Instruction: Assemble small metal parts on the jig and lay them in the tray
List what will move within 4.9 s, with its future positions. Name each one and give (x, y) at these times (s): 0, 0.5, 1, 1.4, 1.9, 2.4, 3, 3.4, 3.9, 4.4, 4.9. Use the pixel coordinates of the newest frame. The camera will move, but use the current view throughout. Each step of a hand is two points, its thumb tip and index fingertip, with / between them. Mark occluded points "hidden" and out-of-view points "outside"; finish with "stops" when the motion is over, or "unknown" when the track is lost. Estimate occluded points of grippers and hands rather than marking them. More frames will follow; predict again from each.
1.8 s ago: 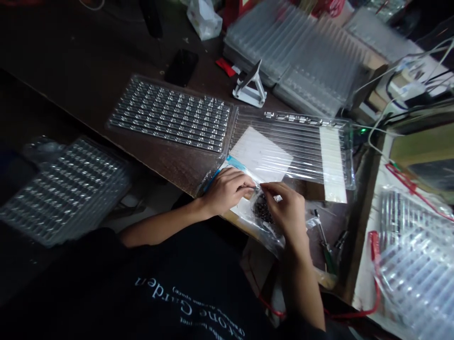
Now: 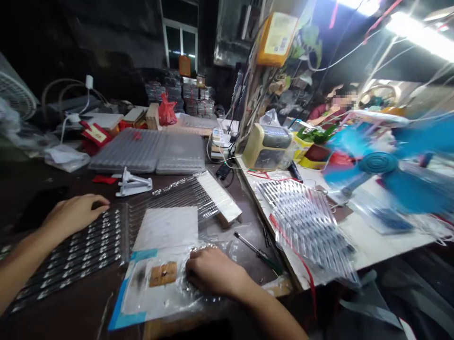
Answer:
small silver metal part: (155, 192) (155, 192) (154, 194) (159, 269) (161, 270) (155, 270) (164, 266) (168, 266) (163, 260) (126, 248) (117, 203)
left hand: (110, 201)/(111, 203) (144, 197)/(147, 192) (152, 199)/(154, 195) (157, 270)/(161, 264) (158, 273)/(164, 265) (152, 270)/(157, 265) (164, 269)/(164, 265) (169, 268)/(170, 265) (162, 265)/(163, 261) (123, 249)/(125, 243) (115, 202)/(116, 202)
right hand: (194, 273)/(195, 274) (191, 264)/(172, 275) (180, 263)/(168, 269) (179, 257)/(171, 262) (175, 262)/(167, 267) (169, 265)/(162, 269) (181, 267)/(184, 268) (180, 271)/(181, 271) (180, 253)/(175, 257) (172, 269)/(160, 276) (183, 260)/(167, 264)

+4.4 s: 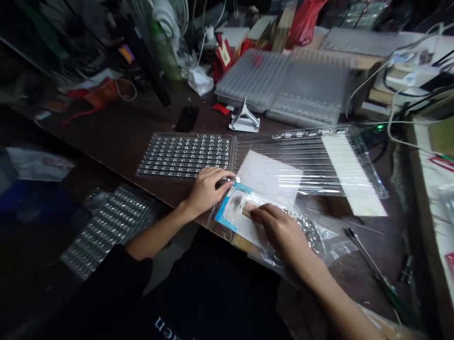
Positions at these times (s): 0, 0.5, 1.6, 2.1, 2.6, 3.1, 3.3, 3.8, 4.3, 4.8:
small silver metal part: (236, 179) (227, 136) hidden hidden hidden hidden hidden hidden hidden hidden
small silver metal part: hidden hidden (264, 168) (256, 212) (254, 213) (244, 204) (255, 205) (262, 215) stops
left hand: (233, 179)/(234, 175) (226, 135)/(226, 135) (261, 164)/(264, 163) (254, 212)/(256, 209) (256, 216)/(255, 213) (241, 205)/(243, 204) (256, 208)/(254, 207) (265, 217)/(262, 215) (263, 216)/(259, 215) (262, 215)/(258, 215)
right hand: (263, 218)/(250, 214) (279, 219)/(261, 212) (287, 217)/(276, 214) (279, 214)/(268, 213) (271, 214)/(263, 213) (258, 217)/(248, 214) (274, 213)/(269, 210) (278, 220)/(279, 223) (279, 214)/(274, 213) (276, 212)/(270, 212)

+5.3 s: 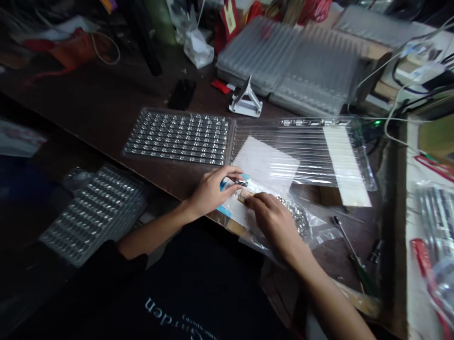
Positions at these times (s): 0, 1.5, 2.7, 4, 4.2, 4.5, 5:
small silver metal part: hidden hidden (251, 191) (250, 199) (252, 199) (241, 192) (260, 202)
left hand: (242, 186)/(243, 172) (247, 116)/(248, 116) (251, 192)/(251, 191) (248, 200)/(248, 199) (249, 197)/(248, 197) (240, 192)/(240, 190) (260, 205)/(260, 203)
right hand: (256, 205)/(244, 201) (280, 213)/(267, 216) (279, 200)/(270, 199) (269, 202)/(261, 202) (263, 201)/(254, 202) (255, 205)/(242, 204) (274, 220)/(271, 219)

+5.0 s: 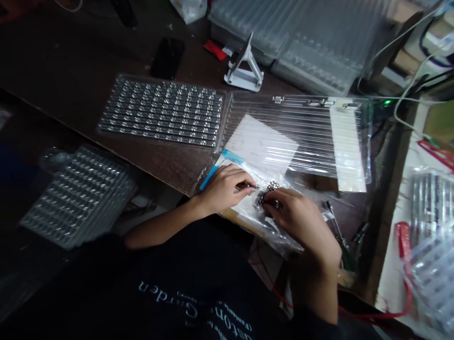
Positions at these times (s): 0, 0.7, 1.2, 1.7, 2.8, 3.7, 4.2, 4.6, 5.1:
small silver metal part: (254, 187) (252, 187) (235, 179) (221, 80) hidden hidden hidden hidden hidden
small silver metal part: (278, 98) (278, 98) (278, 98) (278, 98) (278, 98) (279, 93) (245, 178) (245, 184) (244, 183)
left hand: (254, 190)/(253, 188) (253, 186)/(249, 187) (237, 182)/(236, 173) (216, 80)/(218, 80) (245, 129)/(251, 119) (272, 100)/(280, 93) (247, 179)/(247, 177) (246, 184)/(247, 184) (244, 185)/(246, 185)
right hand: (267, 205)/(264, 204) (267, 203)/(265, 204) (252, 191)/(239, 187) (255, 191)/(240, 188) (271, 200)/(262, 198) (270, 197)/(258, 195) (281, 186)/(276, 185) (269, 188)/(260, 187) (257, 184)/(252, 183)

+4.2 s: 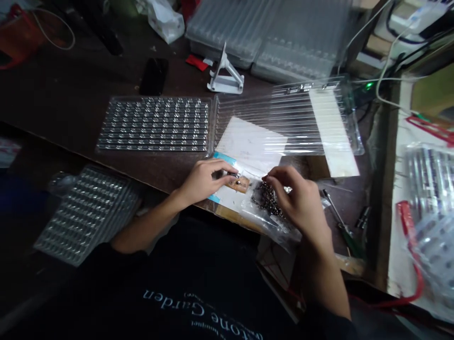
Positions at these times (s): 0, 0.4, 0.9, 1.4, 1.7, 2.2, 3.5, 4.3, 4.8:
small silver metal part: (236, 176) (238, 182) (237, 181) (233, 178) (233, 176) (251, 181) (198, 122) (195, 99) hidden
left hand: (237, 176)/(238, 175) (239, 182)/(240, 181) (237, 183)/(239, 183) (231, 177)/(231, 176) (232, 175)/(232, 174) (248, 184)/(244, 183) (195, 124)/(196, 121) (195, 96)/(196, 95) (287, 87)/(290, 82)
right hand: (270, 179)/(266, 178) (260, 182)/(252, 182) (249, 180)/(246, 180) (239, 185)/(232, 181) (244, 183)/(240, 179) (254, 182)/(254, 184) (245, 187)/(227, 184) (265, 199)/(259, 196) (263, 192)/(253, 195)

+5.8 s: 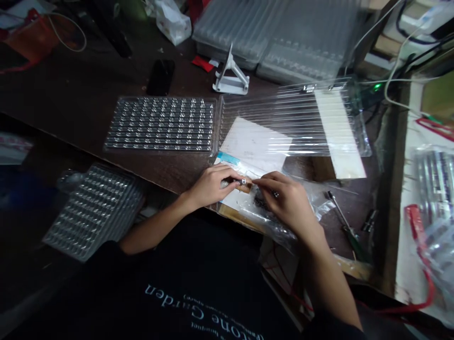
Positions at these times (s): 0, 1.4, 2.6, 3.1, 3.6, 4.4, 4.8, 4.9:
small silver metal part: (243, 181) (240, 178) (244, 183) (237, 174) (240, 174) (237, 173) (240, 176) (241, 176)
left hand: (240, 182)/(243, 179) (238, 177)/(237, 175) (243, 188)/(239, 185) (233, 174)/(234, 172) (236, 176)/(236, 175) stops
right hand: (263, 187)/(249, 183) (249, 182)/(246, 182) (248, 188)/(244, 190) (261, 185)/(255, 191) (255, 178)/(250, 180) (246, 186)/(235, 181) (245, 184)/(240, 180) (244, 186)/(244, 184)

